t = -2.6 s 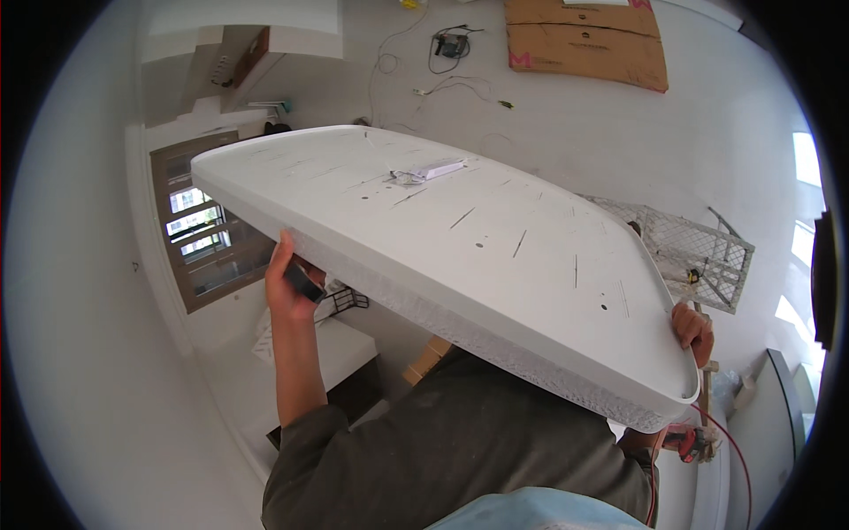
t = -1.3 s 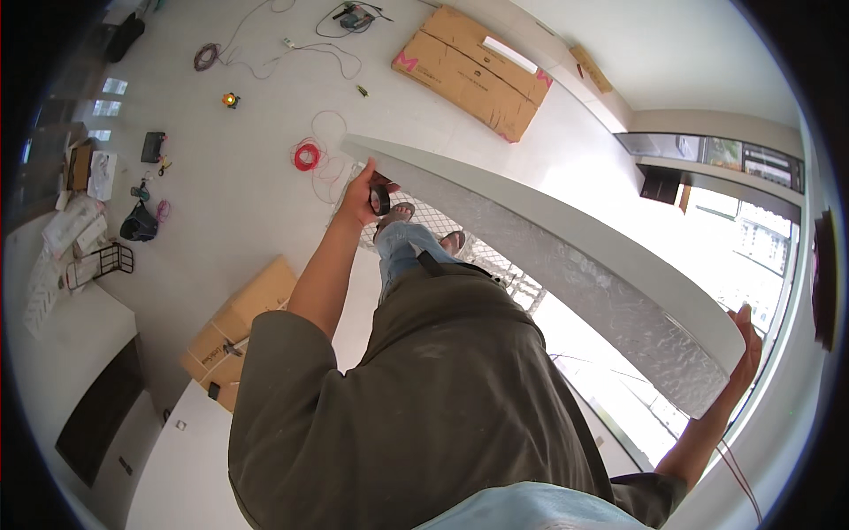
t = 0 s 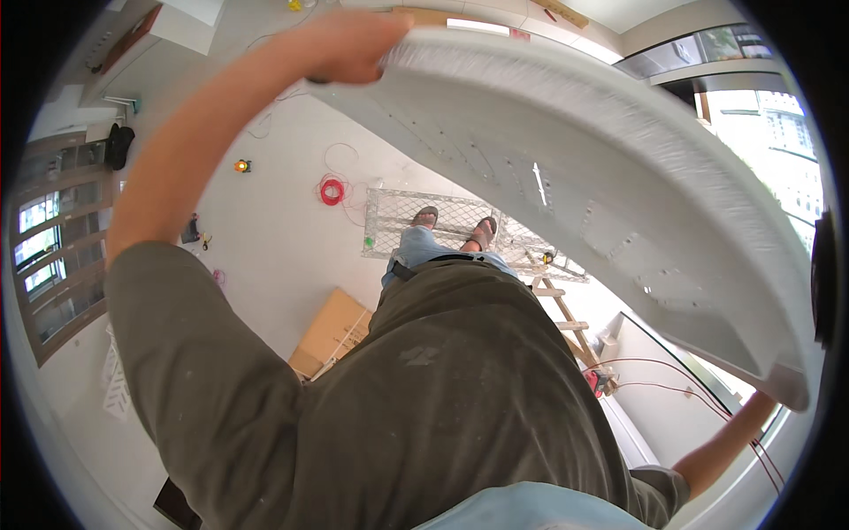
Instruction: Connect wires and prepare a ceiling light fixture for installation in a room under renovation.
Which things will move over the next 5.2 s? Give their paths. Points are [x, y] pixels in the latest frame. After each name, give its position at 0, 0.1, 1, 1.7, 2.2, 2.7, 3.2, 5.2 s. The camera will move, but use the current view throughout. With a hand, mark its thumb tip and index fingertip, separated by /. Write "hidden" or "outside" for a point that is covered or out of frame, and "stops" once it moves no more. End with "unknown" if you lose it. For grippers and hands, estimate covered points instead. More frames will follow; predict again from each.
white rectangular ceiling light fixture: [590, 185] [560, 197] [537, 183] [529, 186] [446, 235] [360, 218] [402, 88] [575, 205]
left hand: [370, 60]/[391, 38] [310, 146]/[320, 112] [268, 152]/[276, 115] [288, 177]/[288, 142] [278, 251]/[279, 214] [243, 297]/[247, 220] [177, 413]/[141, 420] [412, 179]/[420, 146]
right hand: [784, 349]/[777, 353] [756, 268]/[740, 279] [747, 251]/[736, 255] [745, 234]/[737, 242] [625, 222]/[618, 239] [515, 230]/[505, 233] [565, 77]/[547, 72] [719, 261]/[715, 249]

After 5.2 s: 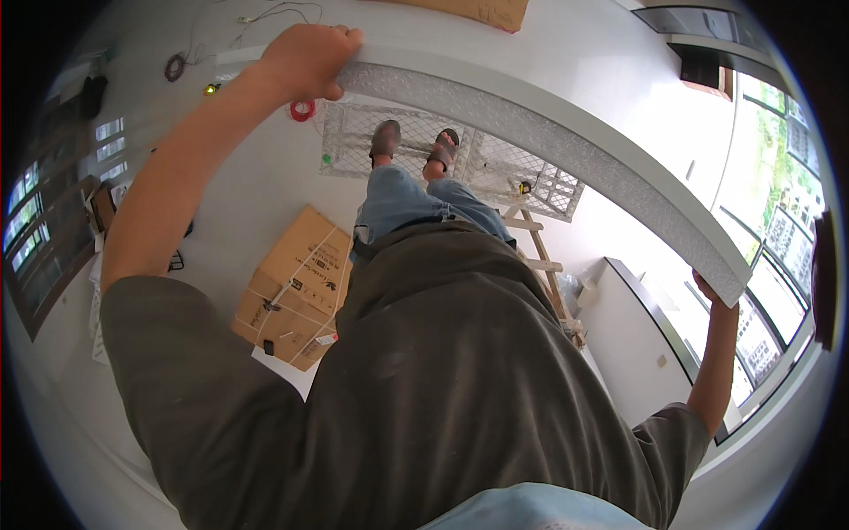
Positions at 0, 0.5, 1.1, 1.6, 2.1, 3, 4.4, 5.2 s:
white rectangular ceiling light fixture: [544, 139] [529, 192] [542, 237] [565, 251] [556, 248] [509, 209] [608, 222] [567, 205]
left hand: [329, 86]/[340, 46] [387, 159]/[393, 125] [419, 178]/[430, 152] [436, 183]/[448, 158] [418, 166]/[434, 137] [370, 141]/[378, 115] [468, 154]/[568, 91] [431, 96]/[523, 59]
right hand: [709, 258]/[707, 242] [725, 328]/[711, 323] [697, 385]/[680, 377] [688, 387]/[672, 375] [674, 385]/[655, 369] [640, 306]/[661, 280] [603, 172]/[597, 173] [615, 259]/[604, 247]

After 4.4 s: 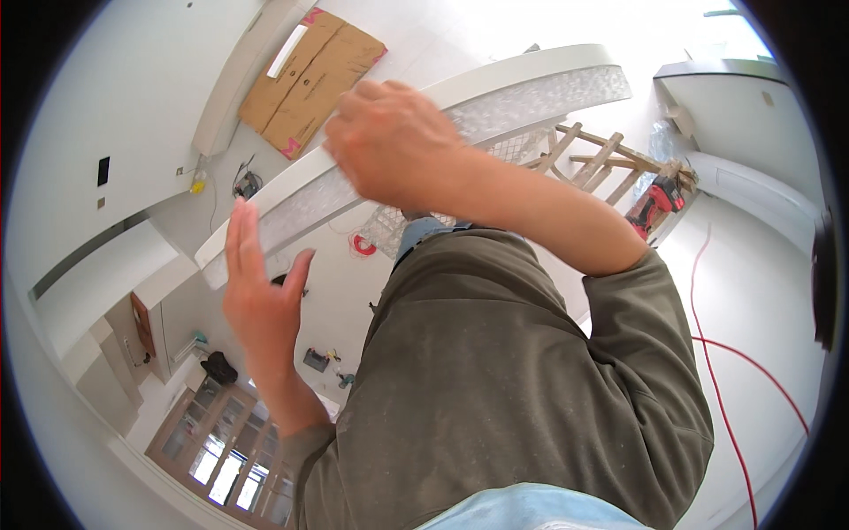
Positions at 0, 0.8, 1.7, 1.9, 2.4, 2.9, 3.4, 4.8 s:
white rectangular ceiling light fixture: [418, 132] [447, 138] [413, 214] [400, 219] [366, 201] [383, 187] [451, 65] [444, 153]
left hand: [292, 255]/[241, 208] [277, 242]/[259, 186] [285, 327]/[268, 286] [281, 325]/[265, 284] [235, 306]/[209, 279] [247, 250]/[226, 229] [260, 101]/[261, 56] [302, 180]/[299, 164]
right hand: [336, 149]/[351, 143] [588, 84]/[576, 88] [508, 128]/[494, 135] [487, 128]/[473, 136] [469, 121]/[456, 127] [542, 96]/[522, 93] [611, 110]/[603, 113] [574, 180]/[558, 172]

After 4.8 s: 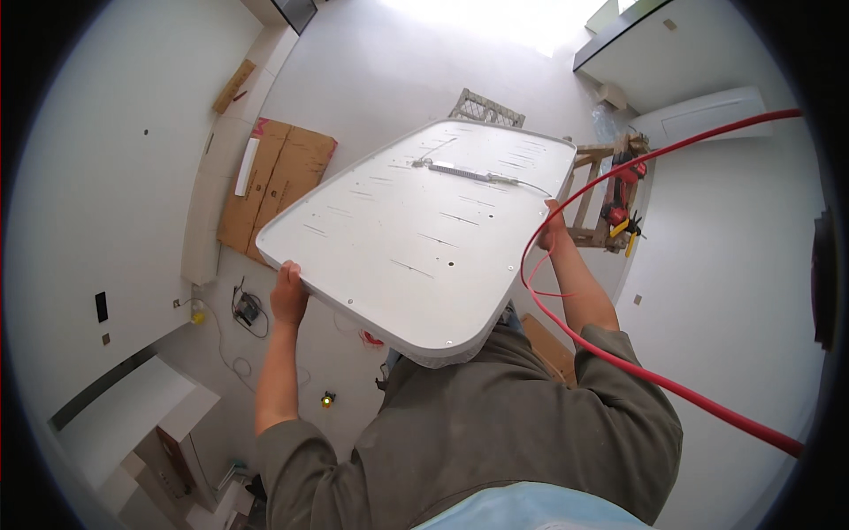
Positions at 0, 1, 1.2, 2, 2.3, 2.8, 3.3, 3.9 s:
white rectangular ceiling light fixture: [424, 219] [407, 236] [410, 235] [419, 207] [417, 195] [419, 199] [412, 183] [411, 173]
black electrical tape roll: hidden hidden hidden hidden [306, 287] [286, 292] [254, 240] [232, 229]
left hand: [304, 282]/[298, 267] [297, 281]/[294, 265] [298, 284]/[293, 268] [287, 265]/[280, 250] [286, 269]/[293, 266] [280, 243]/[293, 261] [261, 178]/[270, 204] [250, 168]/[258, 194]
right hand: [545, 199]/[528, 198] [533, 208]/[518, 210] [530, 211]/[515, 213] [539, 160]/[523, 172] [530, 145]/[520, 156] [525, 169]/[513, 177] [515, 196]/[502, 201] [511, 189]/[495, 204]

